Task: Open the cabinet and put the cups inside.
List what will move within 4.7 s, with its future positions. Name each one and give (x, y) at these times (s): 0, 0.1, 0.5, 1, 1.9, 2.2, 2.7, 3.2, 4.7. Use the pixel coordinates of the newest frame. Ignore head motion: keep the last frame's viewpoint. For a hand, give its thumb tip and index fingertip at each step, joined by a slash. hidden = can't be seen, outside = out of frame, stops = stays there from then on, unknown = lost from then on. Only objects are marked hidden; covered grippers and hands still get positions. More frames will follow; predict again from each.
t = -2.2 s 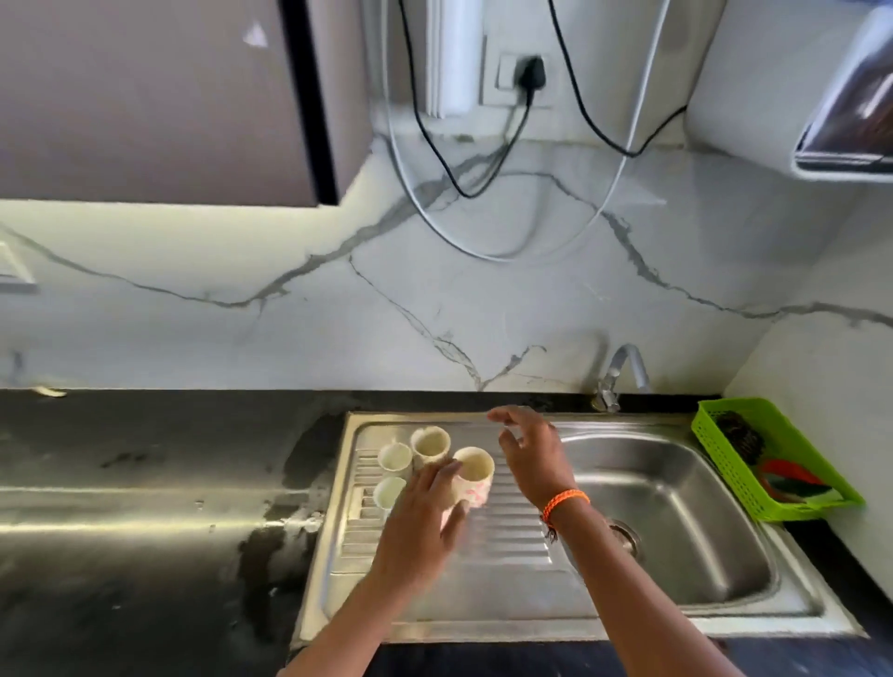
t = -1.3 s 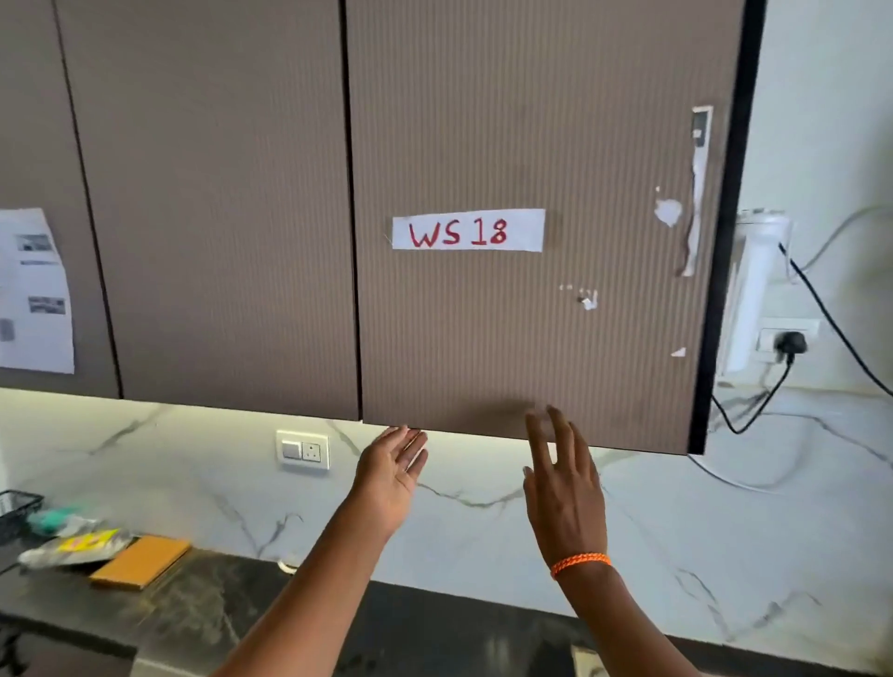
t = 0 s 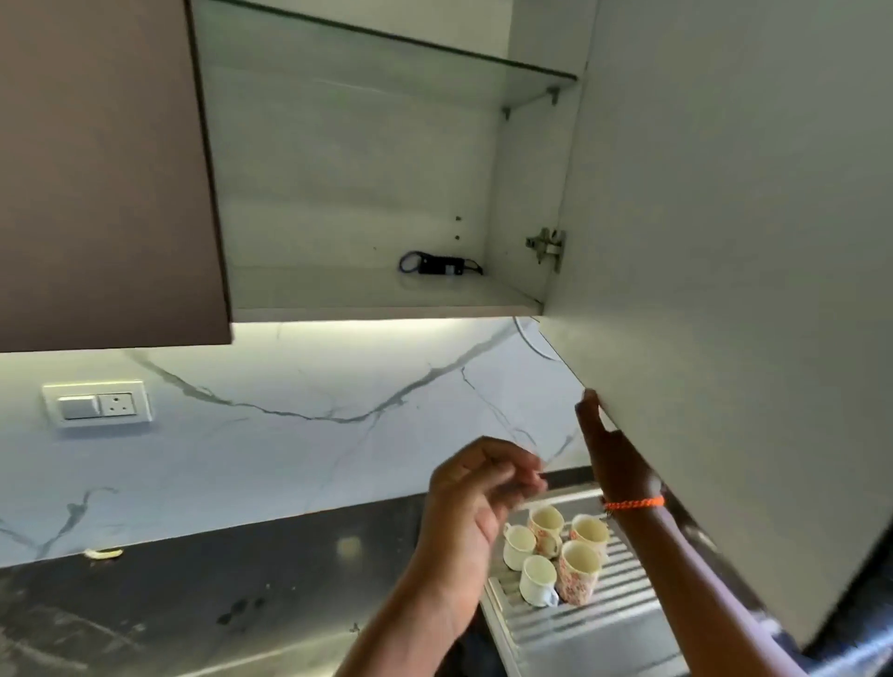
brown cabinet door labelled WS 18: (725, 260) (750, 273) (697, 308) (611, 343) stops
red floral mug: (578, 572) (578, 572) (578, 572) (578, 572) (578, 572) (588, 567) (593, 576) (579, 540) (438, 253)
red floral mug with missing handle: (590, 535) (590, 535) (590, 535) (590, 535) (590, 535) (593, 541) (593, 541) (605, 510) (496, 257)
left hand: (518, 473)/(533, 467) (507, 483)/(522, 476) (496, 552)/(512, 549) (517, 547)/(526, 544) (544, 540)/(551, 515) (600, 561)/(579, 536) (607, 595)/(576, 550) (597, 543)/(563, 508) (461, 246)/(426, 209)

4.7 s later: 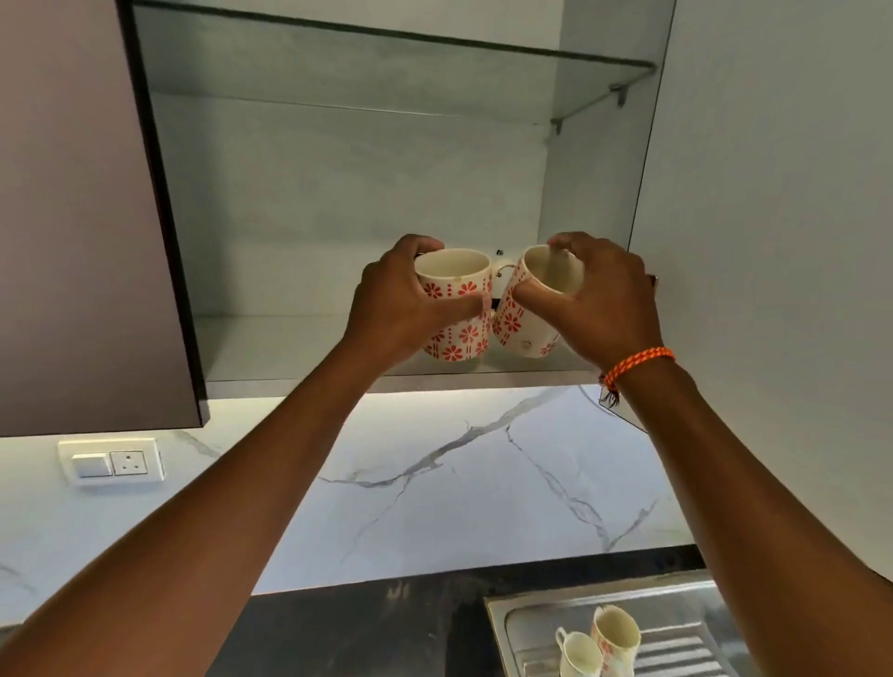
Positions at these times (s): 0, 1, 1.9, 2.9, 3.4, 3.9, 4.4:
red floral mug: (453, 303) (442, 302) (439, 284) stops
red floral mug with missing handle: (537, 300) (490, 304) (490, 290) stops
red floral mug: (615, 639) (615, 639) (615, 639) (609, 614) (557, 531) (531, 313) (502, 313)
small white cup: (579, 655) (579, 655) (579, 655) (574, 626) (499, 560) (448, 341) (446, 314)
left hand: (485, 294)/(440, 245) (468, 290)/(423, 248) (548, 643)/(548, 628) (603, 648)/(569, 607) (537, 604)/(504, 526) (484, 384)/(458, 299) (453, 322)/(449, 270)
right hand: (511, 275)/(547, 238) (475, 283)/(503, 251) (639, 664)/(647, 632) (589, 619)/(617, 587) (534, 557)/(569, 494) (496, 326)/(547, 270) (481, 301)/(508, 271)

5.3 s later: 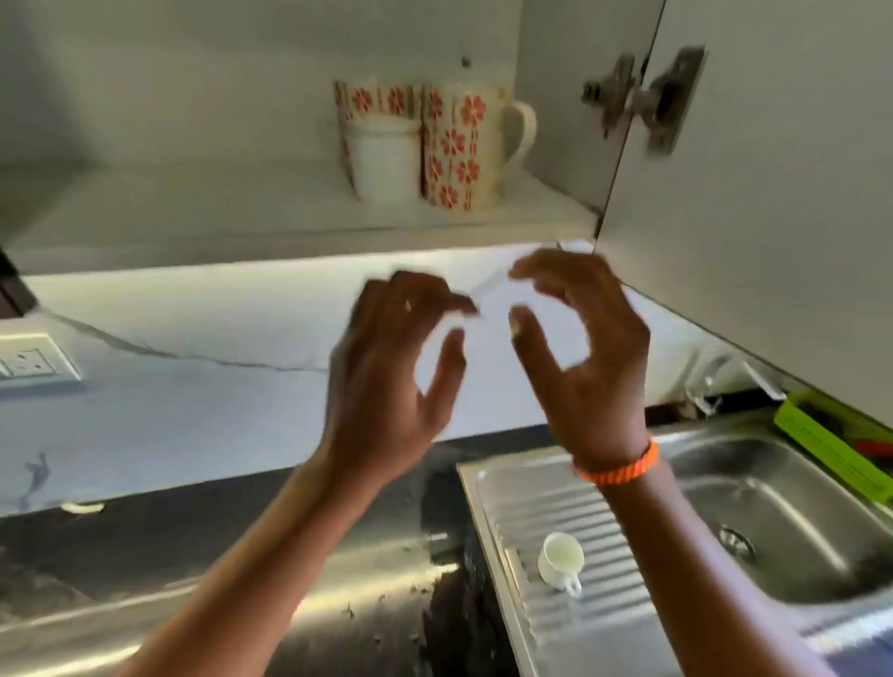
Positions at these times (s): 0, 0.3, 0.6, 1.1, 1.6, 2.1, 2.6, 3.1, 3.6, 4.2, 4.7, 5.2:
brown cabinet door labelled WS 18: (774, 174) (774, 174) (774, 174) (774, 174) (774, 174) (774, 174) (774, 174) (774, 174) outside hidden outside outside
small white cup: (561, 561) (561, 561) (565, 566) (551, 499) (418, 254) (308, 174) (309, 182) (309, 182) (309, 182) hidden hidden hidden
left hand: (452, 329)/(462, 311) (517, 522)/(527, 509) (543, 589)/(547, 551) (545, 517)/(531, 482) (390, 282)/(356, 240) (269, 181)/(262, 155) (257, 166)/(234, 136) unknown
right hand: (524, 301)/(529, 276) (564, 519)/(564, 494) (547, 587)/(578, 544) (529, 523)/(559, 481) (394, 300)/(466, 207) (259, 178)/(334, 140) (309, 180)/(376, 136) unknown

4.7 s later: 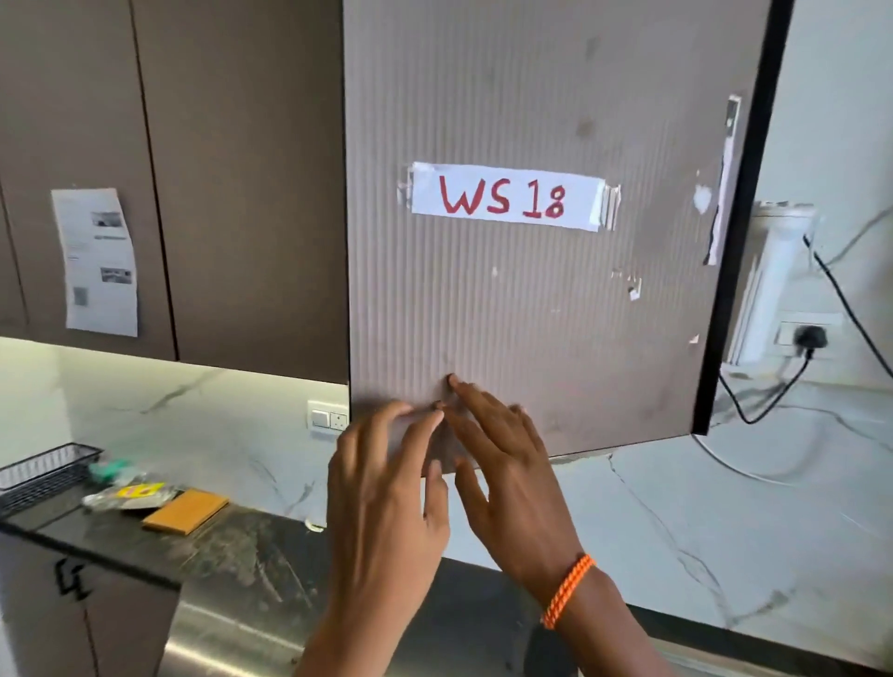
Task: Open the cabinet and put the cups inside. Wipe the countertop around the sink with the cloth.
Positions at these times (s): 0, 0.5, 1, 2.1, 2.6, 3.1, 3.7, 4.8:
brown cabinet door labelled WS 18: (544, 230) (549, 226) (536, 248) hidden hidden hidden hidden hidden
left hand: (430, 471)/(433, 416) (435, 431)/(425, 376) (456, 404)/(440, 363) outside outside outside outside outside
right hand: (466, 456)/(445, 401) (464, 415)/(442, 371) (467, 401)/(459, 376) outside outside outside outside outside

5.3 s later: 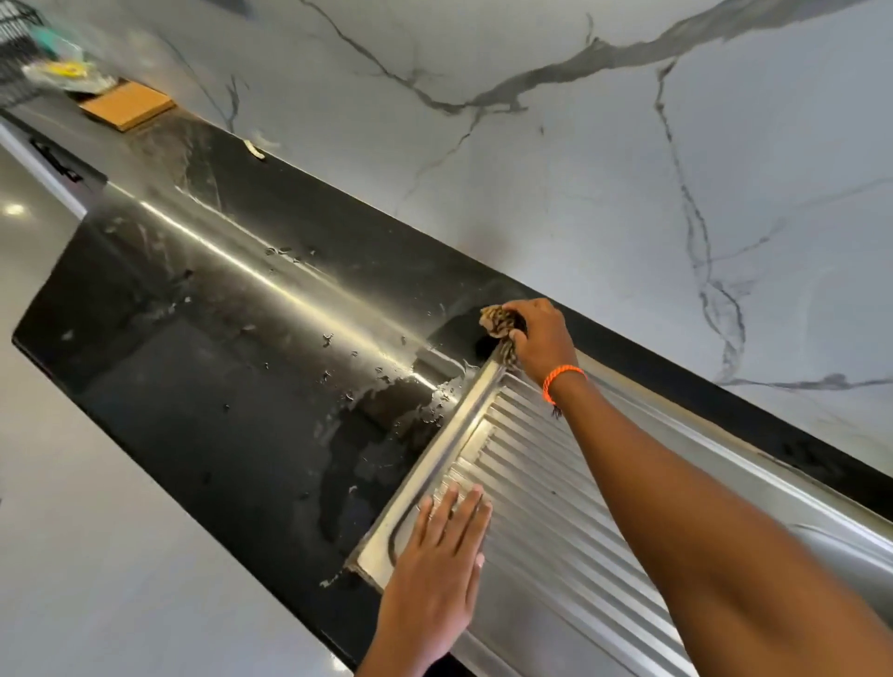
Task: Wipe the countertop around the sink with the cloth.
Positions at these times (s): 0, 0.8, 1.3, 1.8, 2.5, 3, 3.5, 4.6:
brown checked cloth: (502, 329) (418, 376) (332, 468) (324, 487) (455, 586) outside (742, 619) (474, 446)
left hand: (487, 553)/(485, 498) (482, 559)/(477, 514) (446, 571)/(442, 514) (492, 563)/(480, 508) (505, 676)/(521, 675) (496, 668)/(523, 660) (387, 552)/(395, 537) (393, 542)/(386, 520)
right hand: (513, 333)/(506, 308) (413, 409)/(409, 366) (342, 504)/(319, 463) (358, 507)/(303, 481) (467, 615)/(438, 612) outside (730, 629)/(709, 593) (469, 422)/(477, 428)

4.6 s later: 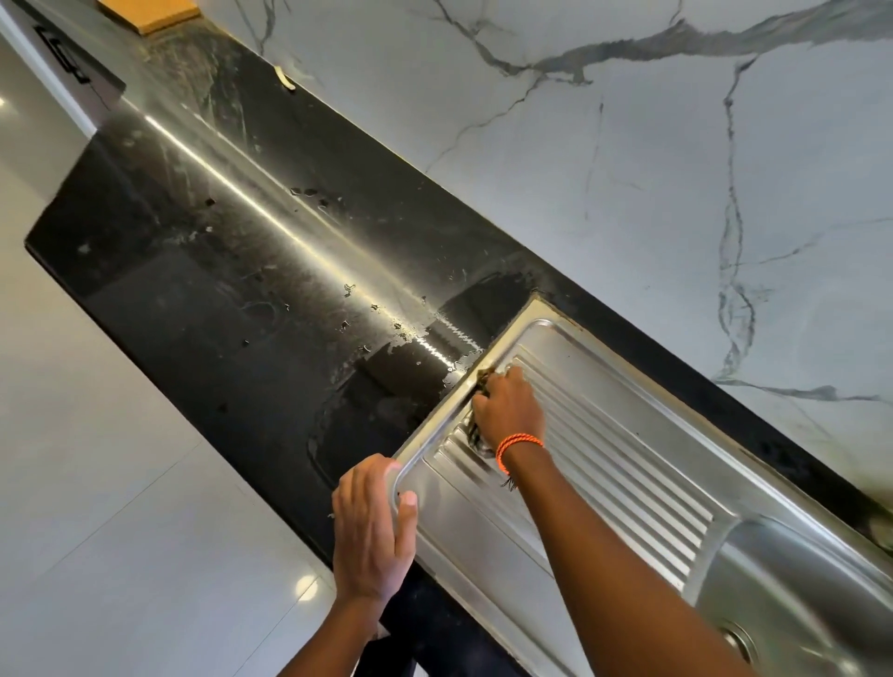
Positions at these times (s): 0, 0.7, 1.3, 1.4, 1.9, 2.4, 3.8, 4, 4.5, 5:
brown checked cloth: (484, 412) (414, 497) (538, 590) (575, 622) (649, 566) (455, 428) (749, 675) (719, 561) (525, 378) (550, 396)
left hand: (408, 489)/(399, 469) (405, 499)/(393, 471) (411, 498)/(396, 476) (414, 498)/(399, 478) (419, 489)/(406, 473) (419, 476)/(418, 436) (449, 464)/(437, 414) stops
right hand: (483, 389)/(489, 396) (409, 508)/(405, 502) (558, 629)/(517, 614) (598, 653)/(551, 642) (656, 570)/(633, 559) (478, 433)/(460, 421) outside/(729, 619) (710, 569)/(705, 540) (513, 387)/(529, 347) (528, 408)/(554, 376)

